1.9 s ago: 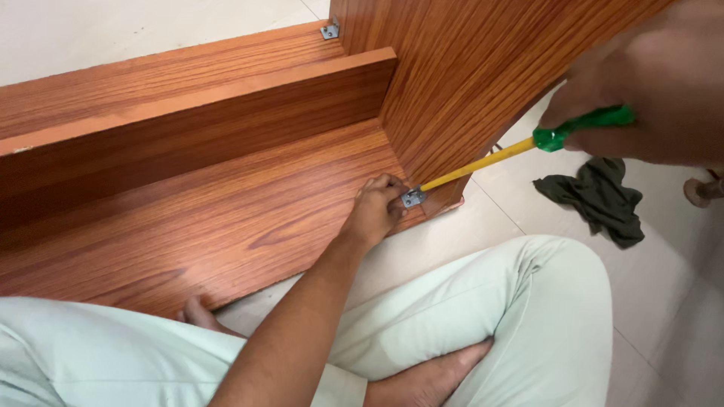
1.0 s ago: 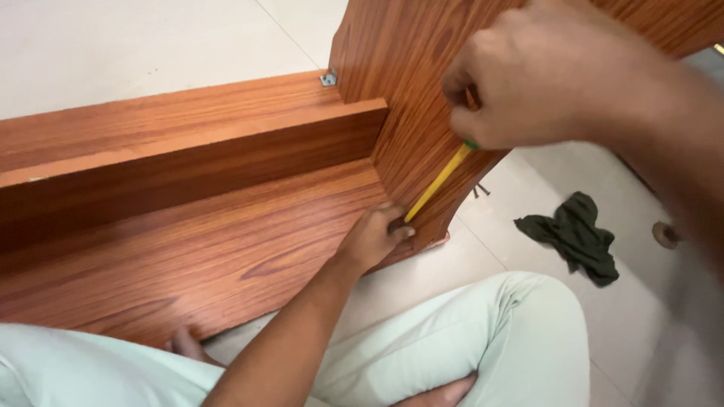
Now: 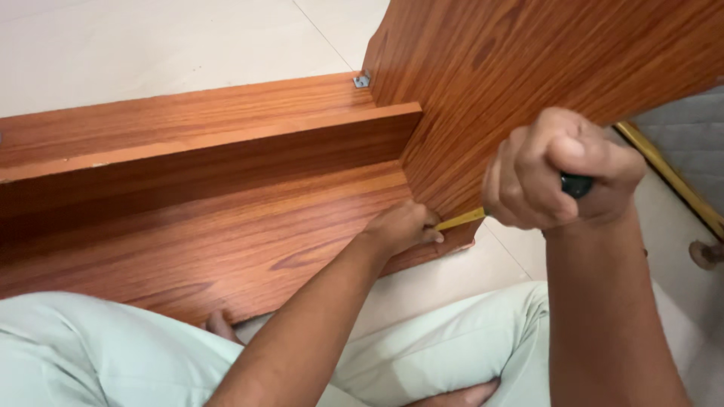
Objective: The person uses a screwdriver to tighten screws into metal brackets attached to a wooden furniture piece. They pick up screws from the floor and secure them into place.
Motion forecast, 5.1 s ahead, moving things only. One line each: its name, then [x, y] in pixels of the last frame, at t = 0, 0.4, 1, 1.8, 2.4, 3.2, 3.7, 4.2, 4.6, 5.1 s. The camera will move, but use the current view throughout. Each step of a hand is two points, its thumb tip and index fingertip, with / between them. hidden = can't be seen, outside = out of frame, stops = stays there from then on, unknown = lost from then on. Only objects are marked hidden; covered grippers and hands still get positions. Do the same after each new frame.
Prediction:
green-handled screwdriver with yellow shaft: [480, 213] [488, 191] [501, 185] [482, 194] [487, 190] [513, 185] [464, 170] [482, 186] [499, 178] [497, 188]
left hand: [440, 240]/[437, 232] [445, 228]/[434, 222] [439, 230]/[430, 221] [440, 235]/[436, 228] [439, 230]/[434, 228] [440, 228]/[440, 223] [434, 228]/[425, 225] [438, 233]/[441, 228] [448, 234]/[445, 226] [460, 232]/[451, 226]
right hand: [569, 146]/[580, 208] [639, 56]/[573, 166] [632, 54]/[584, 154] [567, 30]/[596, 131] [572, 46]/[577, 130] [638, 75]/[589, 133] [557, 70]/[515, 134] [581, 64]/[528, 143] [585, 97]/[594, 107] [556, 157]/[538, 128]

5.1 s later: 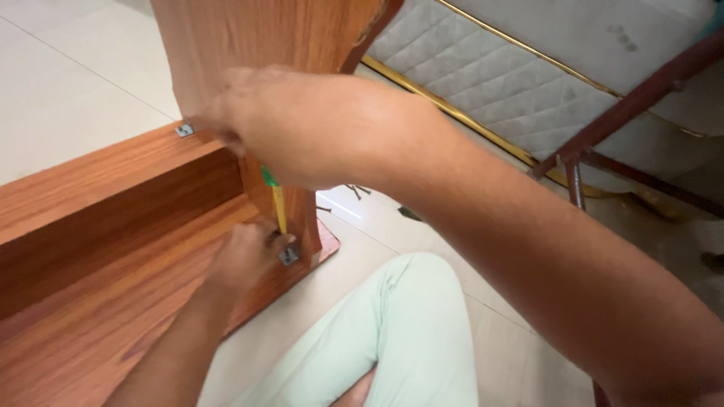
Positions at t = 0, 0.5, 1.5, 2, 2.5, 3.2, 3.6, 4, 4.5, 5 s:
green-handled screwdriver with yellow shaft: [276, 190] [275, 188] [272, 182] [262, 188] [258, 186] [266, 185] [275, 180] [255, 172] [265, 172] [262, 176]
left hand: [291, 238]/[285, 236] [285, 233]/[279, 231] [281, 230]/[281, 229] [281, 230]/[268, 242] [284, 229]/[279, 229] [289, 232]/[278, 236] [291, 234]/[281, 232] [278, 206]/[282, 192] [280, 207]/[282, 192] [280, 210]/[275, 213]
right hand: [251, 152]/[225, 131] [248, 157]/[255, 139] [233, 152]/[278, 127] [216, 150]/[271, 121] [237, 149]/[248, 141] [229, 142]/[264, 125] [225, 135]/[285, 109] [240, 148]/[229, 136] [240, 128]/[217, 116] [224, 130]/[233, 118]

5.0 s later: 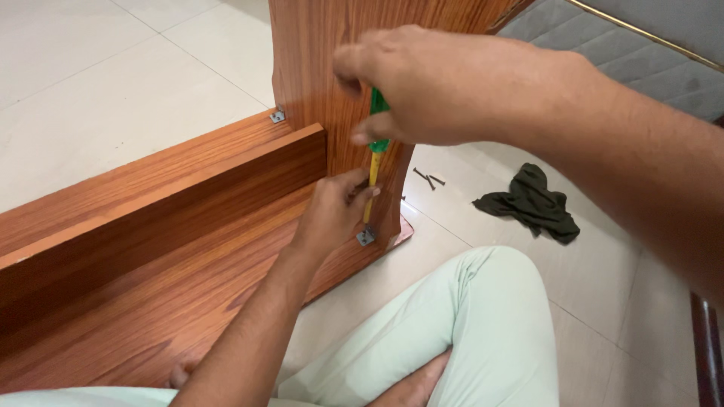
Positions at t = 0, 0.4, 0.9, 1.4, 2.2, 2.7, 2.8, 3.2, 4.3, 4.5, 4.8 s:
green-handled screwdriver with yellow shaft: [376, 156] [379, 153] [373, 156] [377, 150] [367, 164] [370, 167] [374, 163] [338, 160] [171, 216] [181, 219] [174, 223]
left hand: [378, 191]/[371, 195] [384, 188]/[383, 179] [381, 192]/[368, 193] [381, 195]/[372, 197] [388, 201]/[382, 201] [394, 204]/[378, 203] [395, 206]/[368, 211] [376, 192]/[358, 204] [249, 216]/[261, 226] [256, 220]/[267, 229] [253, 225]/[265, 237]
right hand: [368, 107]/[374, 96] [361, 135]/[360, 104] [369, 112]/[408, 91] [371, 87]/[416, 77] [373, 150]/[368, 86] [372, 112]/[374, 89] [377, 118]/[352, 99] [382, 95]/[312, 111] [375, 232]/[383, 227] [452, 219]/[445, 219] [441, 231]/[437, 231]

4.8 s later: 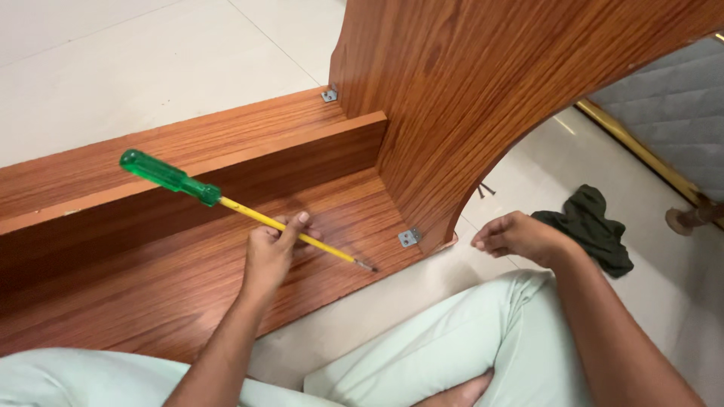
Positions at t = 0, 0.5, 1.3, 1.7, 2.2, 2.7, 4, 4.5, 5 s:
green-handled screwdriver with yellow shaft: [226, 202] [218, 206] [226, 213] [231, 218] [237, 219] [356, 177] [410, 174] [432, 184] [460, 174]
left hand: [303, 215]/[311, 228] [295, 215]/[305, 226] [304, 224]/[312, 229] [307, 227]/[314, 234] [317, 224]/[323, 228] [386, 187]/[382, 198] [421, 190]/[400, 201] [439, 200]/[420, 207] [459, 199]/[440, 202]
right hand: [485, 245]/[480, 244] [501, 232]/[498, 226] [430, 219]/[435, 217] [474, 242]/[495, 249] [477, 223]/[482, 226] [411, 195]/[423, 131] [421, 162]/[424, 124] [461, 187]/[470, 150] [507, 129]/[518, 112]

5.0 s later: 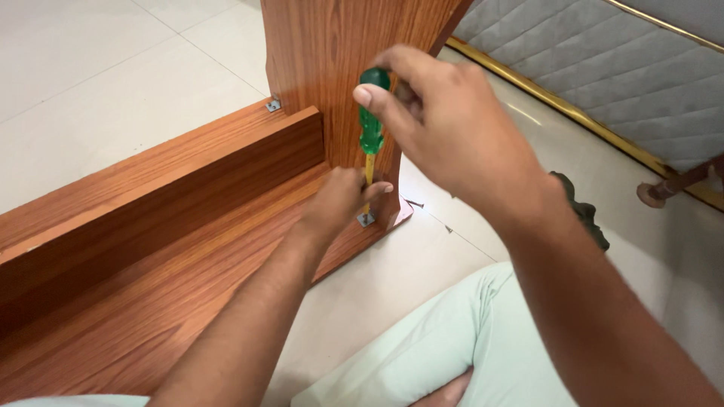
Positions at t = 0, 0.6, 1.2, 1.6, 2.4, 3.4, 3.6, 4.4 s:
green-handled screwdriver with yellow shaft: [371, 157] [373, 141] [372, 137] [356, 151] [367, 140] [354, 136] [353, 142] [358, 155]
left hand: [394, 186]/[381, 193] [382, 147]/[380, 159] [378, 150]/[373, 159] [376, 162]/[368, 167] [373, 167]/[364, 159] [365, 175]/[356, 177] [364, 172]/[358, 177] [363, 167]/[361, 167]
right hand: [359, 97]/[377, 82] [340, 57]/[358, 56] [373, 9]/[364, 51] outside/[352, 61] [349, 6]/[357, 62] outside/[346, 62] [313, 10]/[339, 71] [340, 23]/[354, 35]

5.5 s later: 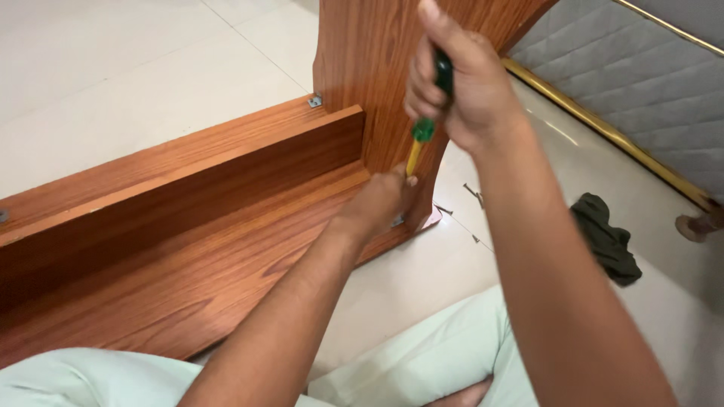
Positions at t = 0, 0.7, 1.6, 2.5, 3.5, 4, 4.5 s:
left hand: [415, 175]/[408, 179] [415, 173]/[409, 181] [412, 167]/[402, 180] [422, 155]/[414, 167] [423, 158]/[411, 166] [436, 161]/[420, 164] [423, 154]/[422, 145]
right hand: [438, 12]/[442, 77] [443, 6]/[449, 68] outside/[429, 49] [429, 11]/[446, 70] [419, 7]/[440, 74] outside/[447, 28] [453, 21]/[428, 59]

